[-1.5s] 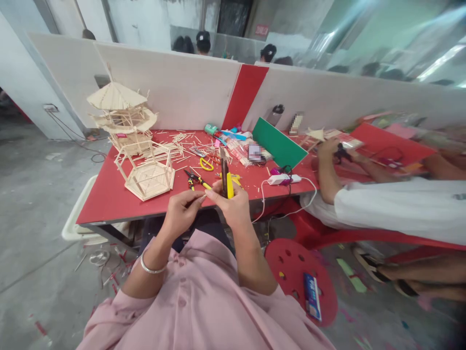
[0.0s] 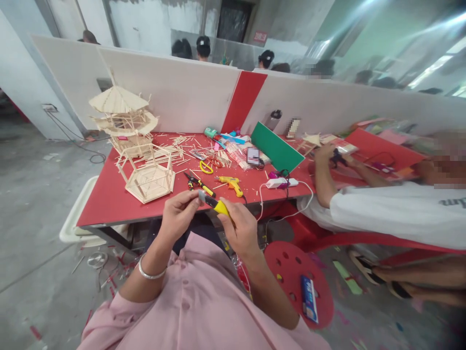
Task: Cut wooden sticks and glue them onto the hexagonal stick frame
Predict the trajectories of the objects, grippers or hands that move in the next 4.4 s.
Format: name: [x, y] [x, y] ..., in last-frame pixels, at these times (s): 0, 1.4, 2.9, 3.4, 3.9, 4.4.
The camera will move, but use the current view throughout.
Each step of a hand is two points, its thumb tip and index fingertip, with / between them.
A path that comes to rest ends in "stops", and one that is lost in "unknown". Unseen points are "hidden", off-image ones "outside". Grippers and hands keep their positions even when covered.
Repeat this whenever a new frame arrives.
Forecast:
yellow and black utility knife: [219, 207] [222, 216] [213, 214] stops
thin wooden stick: [197, 198] [201, 204] [190, 205] stops
left hand: [204, 200]/[206, 197] [212, 206]/[207, 218] [199, 204]/[195, 219] [197, 206]/[198, 216] stops
right hand: [221, 214]/[219, 198] [225, 222]/[224, 204] [215, 220]/[216, 206] [214, 221]/[213, 207] [214, 220]/[212, 206] [216, 218]/[215, 201]

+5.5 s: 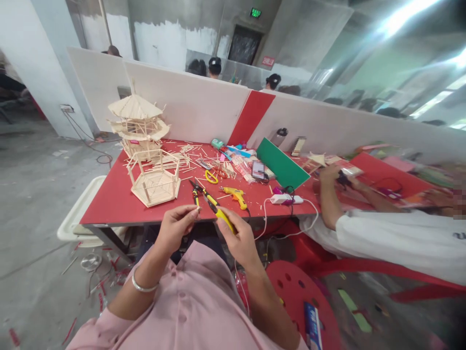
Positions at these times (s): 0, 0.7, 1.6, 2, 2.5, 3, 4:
yellow and black utility knife: [221, 215] [215, 223] stops
left hand: [200, 211]/[201, 211] [204, 219]/[205, 218] [200, 214]/[202, 218] [200, 215]/[201, 222] [201, 217]/[201, 221] [198, 215]/[197, 222] [198, 215]/[197, 225]
right hand: [218, 219]/[215, 207] [216, 228]/[213, 213] [215, 229]/[211, 211] [215, 229]/[205, 215] [214, 230]/[205, 215] [219, 228]/[205, 213] [214, 229]/[203, 215]

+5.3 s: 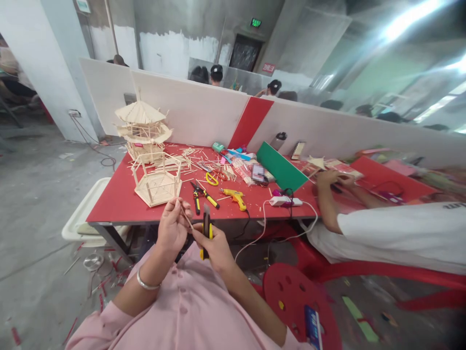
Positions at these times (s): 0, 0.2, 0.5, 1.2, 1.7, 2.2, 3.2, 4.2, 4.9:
yellow and black utility knife: [207, 231] [213, 229] [239, 214] [242, 205] [241, 205] [240, 205] [217, 215] [212, 224] [212, 223]
thin wooden stick: [186, 216] [192, 215] [210, 210] [212, 208] [212, 209] [212, 210] [191, 238] [186, 234] [186, 234]
left hand: [183, 202]/[180, 201] [182, 203]/[182, 203] [195, 211]/[196, 209] [198, 214]/[201, 216] [197, 215]/[200, 219] [199, 216]/[198, 225] [206, 217]/[205, 227] [199, 213]/[197, 219] [200, 218]/[200, 219]
right hand: [191, 231]/[191, 230] [202, 225]/[202, 227] [226, 210]/[226, 212] [231, 198]/[230, 203] [231, 198]/[230, 204] [230, 199]/[229, 205] [204, 215]/[205, 222] [209, 227]/[209, 217] [210, 227]/[211, 216]

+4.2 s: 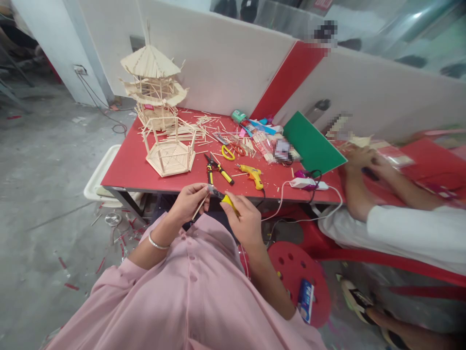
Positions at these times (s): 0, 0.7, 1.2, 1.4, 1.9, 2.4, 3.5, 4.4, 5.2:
yellow and black utility knife: [226, 199] [226, 199] [225, 199] [224, 200] [224, 200] [223, 199] [223, 201] [220, 199] [207, 148]
thin wooden stick: [199, 207] [198, 207] [200, 205] [199, 205] [200, 196] [200, 195] [198, 197] [198, 195] [186, 189]
left hand: [214, 186]/[211, 193] [214, 192]/[214, 193] [218, 191]/[213, 197] [214, 191]/[207, 202] [211, 190]/[205, 201] [211, 189]/[213, 188] [211, 190]/[203, 206] [208, 189]/[201, 204] [190, 176]/[191, 174]
right hand: [223, 202]/[223, 192] [224, 203]/[226, 191] [224, 203]/[226, 191] [223, 204]/[226, 191] [221, 203]/[228, 187] [221, 203]/[224, 191] [220, 203]/[228, 187] [217, 202]/[222, 188] [206, 151]/[208, 150]

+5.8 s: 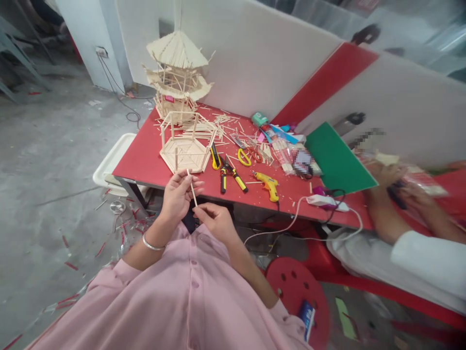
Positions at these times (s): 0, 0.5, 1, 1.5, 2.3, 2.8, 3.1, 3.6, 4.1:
yellow and black utility knife: [215, 157] [215, 157] [215, 157] [215, 157] [217, 156] [225, 156] [226, 188] [223, 209] [223, 206]
thin wooden stick: [192, 189] [203, 197] [210, 194] [209, 203] [208, 191] [197, 185] [198, 187] [202, 191] [202, 191]
left hand: [194, 174]/[189, 172] [197, 176]/[195, 182] [196, 178]/[192, 187] [202, 191]/[202, 187] [215, 188]/[215, 191] [204, 185]/[205, 185] [208, 185]/[207, 187] [213, 189]/[213, 190] [213, 197]/[214, 196]
right hand: [196, 209]/[193, 213] [212, 213]/[210, 220] [234, 203]/[221, 206] [226, 206]/[222, 212] [221, 163]/[222, 160] [220, 159]/[218, 159] [223, 202]/[223, 194] [220, 219]/[218, 209] [224, 215]/[222, 198]

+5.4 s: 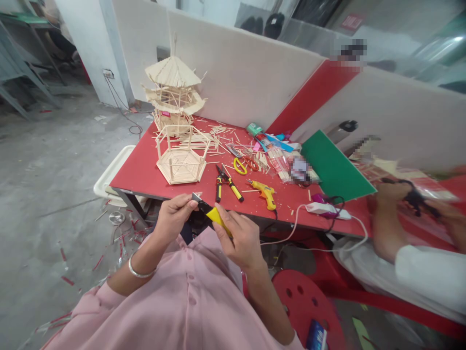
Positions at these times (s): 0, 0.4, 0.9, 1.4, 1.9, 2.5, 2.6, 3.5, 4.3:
yellow and black utility knife: [213, 214] [212, 213] [232, 179] [228, 177] stops
thin wooden stick: [191, 200] [190, 199] [193, 193] [198, 185] [192, 167] [188, 162] stops
left hand: [200, 200]/[195, 213] [199, 199]/[196, 211] [199, 195]/[199, 190] [198, 182]/[196, 189] [190, 165]/[193, 173] [188, 156]/[191, 169] [187, 157]/[190, 170] [186, 156]/[187, 171] [184, 156]/[187, 169]
right hand: [217, 223]/[214, 202] [216, 221]/[215, 203] [229, 185]/[236, 177] [206, 180]/[203, 183] [201, 163]/[197, 171] [198, 162]/[195, 173] [197, 162]/[195, 173] [200, 163]/[202, 167] [201, 162]/[202, 158]

